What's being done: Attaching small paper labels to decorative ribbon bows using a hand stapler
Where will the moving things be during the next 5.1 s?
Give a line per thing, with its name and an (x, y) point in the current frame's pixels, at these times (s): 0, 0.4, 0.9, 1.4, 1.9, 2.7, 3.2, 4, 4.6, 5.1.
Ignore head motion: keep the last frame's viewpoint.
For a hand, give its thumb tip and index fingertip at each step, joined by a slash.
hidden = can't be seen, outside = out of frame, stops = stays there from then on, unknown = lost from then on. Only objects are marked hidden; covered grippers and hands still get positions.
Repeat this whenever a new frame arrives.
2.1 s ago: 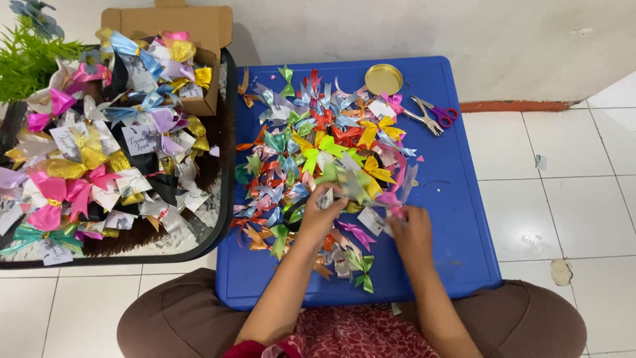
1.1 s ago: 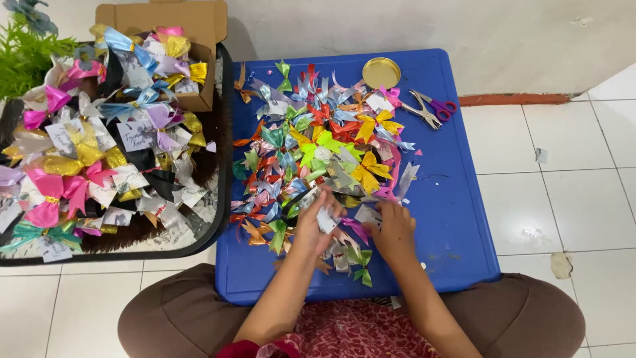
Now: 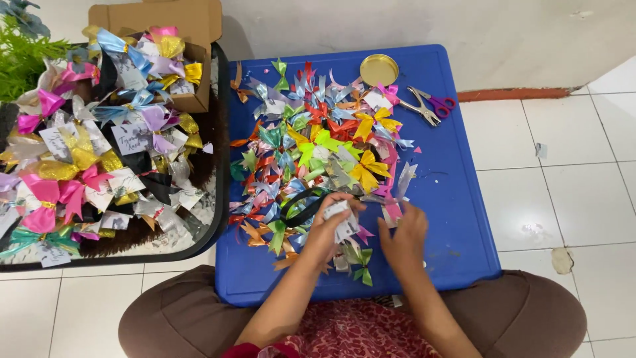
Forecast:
stack of small paper labels: (342, 221) (324, 216) (324, 217) (351, 228) (393, 199) (452, 158) (438, 148) stops
black ribbon loop: (301, 204) (301, 204) (301, 204) (301, 204) (301, 204) (301, 204) (301, 204) (317, 209) (318, 174) (318, 149)
left hand: (348, 209)/(348, 196) (329, 201)/(329, 189) (326, 198)/(325, 195) (350, 206)/(364, 208) (356, 218)/(342, 186) (343, 211)/(321, 181) (339, 231)/(324, 198) (327, 253)/(297, 215) (339, 235)/(317, 197) (331, 227)/(303, 200)
right hand: (377, 221)/(400, 202) (389, 226)/(406, 208) (404, 218)/(412, 208) (365, 233)/(366, 221) (343, 243)/(340, 203) (446, 176)/(454, 135) (442, 164)/(429, 130) (327, 208)/(331, 171) (341, 141)/(337, 122) (319, 119)/(330, 77)

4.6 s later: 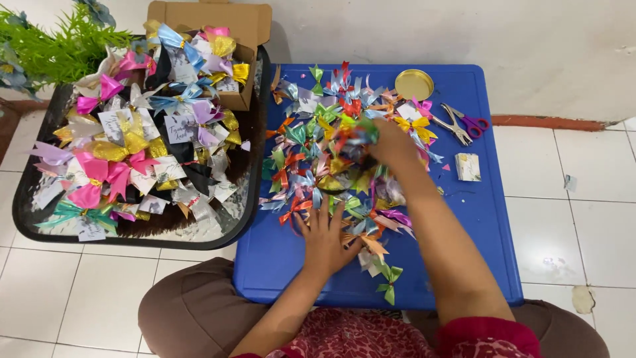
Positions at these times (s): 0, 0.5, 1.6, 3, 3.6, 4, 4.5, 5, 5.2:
orange ribbon bow: hidden hidden hidden (357, 240) (348, 224) (349, 218) (349, 218) (347, 230) (343, 228)
bunch of colorful ribbon bows: (345, 162) (346, 160) (347, 145) (355, 156) (357, 147) stops
black ribbon loop: (353, 178) (356, 154) (367, 164) (342, 128) stops
green ribbon bow: (389, 283) (389, 283) (389, 283) (385, 287) (390, 245) (383, 246) stops
left hand: (360, 241)/(343, 201) (354, 232)/(331, 202) (330, 215)/(314, 189) (366, 252)/(355, 210) (340, 229)/(344, 208) (331, 225)/(338, 202) (341, 228)/(337, 203) (331, 218)/(335, 209) (331, 220)/(331, 206)
right hand: (370, 150)/(367, 131) (353, 126)/(368, 87) (350, 124)/(350, 94) (384, 305)/(366, 270) (379, 218)/(372, 211) (416, 207)/(418, 195) (389, 224)/(390, 208) (354, 240)/(349, 231) (351, 230)/(347, 222)

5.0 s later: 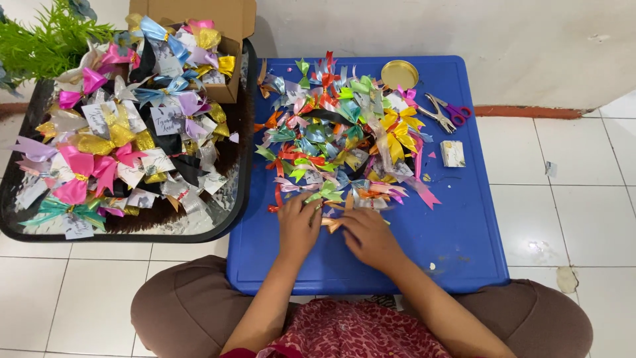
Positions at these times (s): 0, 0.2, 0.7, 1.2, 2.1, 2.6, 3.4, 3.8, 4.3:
orange ribbon bow: (335, 220) (332, 219) (372, 180) (402, 175) (364, 138) (361, 147) (354, 182) stops
left hand: (321, 211)/(323, 201) (320, 212)/(319, 199) (322, 206)/(312, 183) (362, 220)/(356, 201) (359, 144)/(354, 140) (360, 154)/(346, 147) (348, 192)/(347, 188) stops
right hand: (343, 230)/(338, 222) (340, 222)/(336, 214) (377, 178)/(372, 175) (404, 175)/(411, 173) (366, 140)/(374, 134) (362, 151)/(371, 137) (349, 187)/(350, 197) (357, 192)/(357, 193) (358, 189)/(358, 191)

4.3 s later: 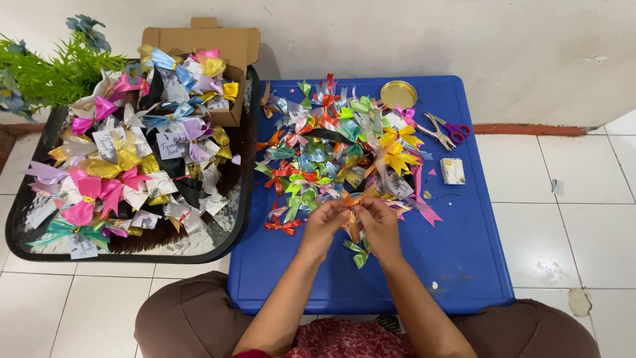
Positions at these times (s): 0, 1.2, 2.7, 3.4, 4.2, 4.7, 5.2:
orange ribbon bow: (350, 204) (348, 201) (331, 199) (339, 202) (348, 200) (337, 203) (316, 209)
left hand: (349, 212)/(347, 204) (343, 208)/(343, 205) (321, 197)/(317, 201) (333, 204)/(327, 203) (345, 211)/(342, 202) (329, 204)/(333, 201) (302, 197)/(305, 192)
right hand: (356, 206)/(357, 208) (348, 208)/(351, 215) (335, 214)/(335, 220) (341, 210)/(344, 204) (346, 209)/(350, 208) (341, 212)/(339, 211) (452, 174)/(468, 169)

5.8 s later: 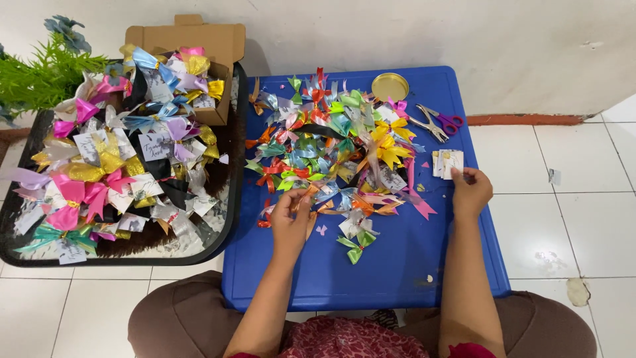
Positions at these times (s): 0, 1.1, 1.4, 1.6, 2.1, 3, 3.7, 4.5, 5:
orange ribbon bow: (309, 202) (314, 194) (314, 196) (318, 197) (322, 199) (339, 198) (340, 201) (338, 208) (322, 196)
single white paper label: (452, 162) (378, 179) (348, 212) (334, 226) (331, 227) (330, 221) (332, 221) (334, 231) (327, 217)
left hand: (309, 197)/(309, 192) (318, 202)/(310, 191) (315, 201)/(307, 192) (319, 202)/(310, 193) (323, 203)/(316, 195) (326, 207)/(326, 200) (327, 209)/(325, 202) (328, 217)/(328, 207) (318, 206)/(313, 196)
right hand: (453, 171)/(462, 172) (390, 181)/(393, 161) (352, 207)/(357, 191) (341, 214)/(344, 208) (343, 215)/(342, 206) (338, 209)/(339, 200) (341, 204)/(345, 196) (339, 212)/(341, 197) (329, 214)/(334, 195)

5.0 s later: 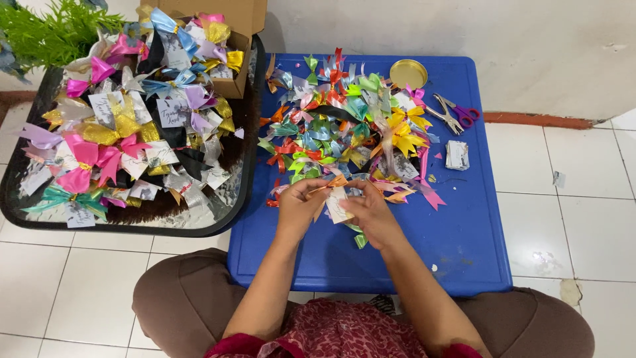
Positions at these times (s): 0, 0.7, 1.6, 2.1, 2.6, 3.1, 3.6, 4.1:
single white paper label: (338, 206) (343, 205) (342, 206) (344, 203) (376, 190) (338, 194) (334, 189) (336, 190)
metal plier-style hand stapler: (446, 116) (446, 116) (446, 116) (446, 116) (446, 116) (441, 111) (427, 114) (458, 119)
left hand: (330, 194)/(326, 184) (331, 194)/(327, 184) (328, 191)/(329, 184) (316, 184)/(316, 178) (322, 186)/(310, 169) (337, 192)/(337, 201) (331, 186)/(333, 194) (334, 191)/(333, 190)
right hand: (340, 202)/(346, 185) (343, 202)/(349, 193) (344, 202)/(350, 193) (345, 199)/(351, 192) (378, 187)/(386, 179) (442, 124)/(442, 113) (423, 117)/(438, 98) (486, 113)/(482, 117)

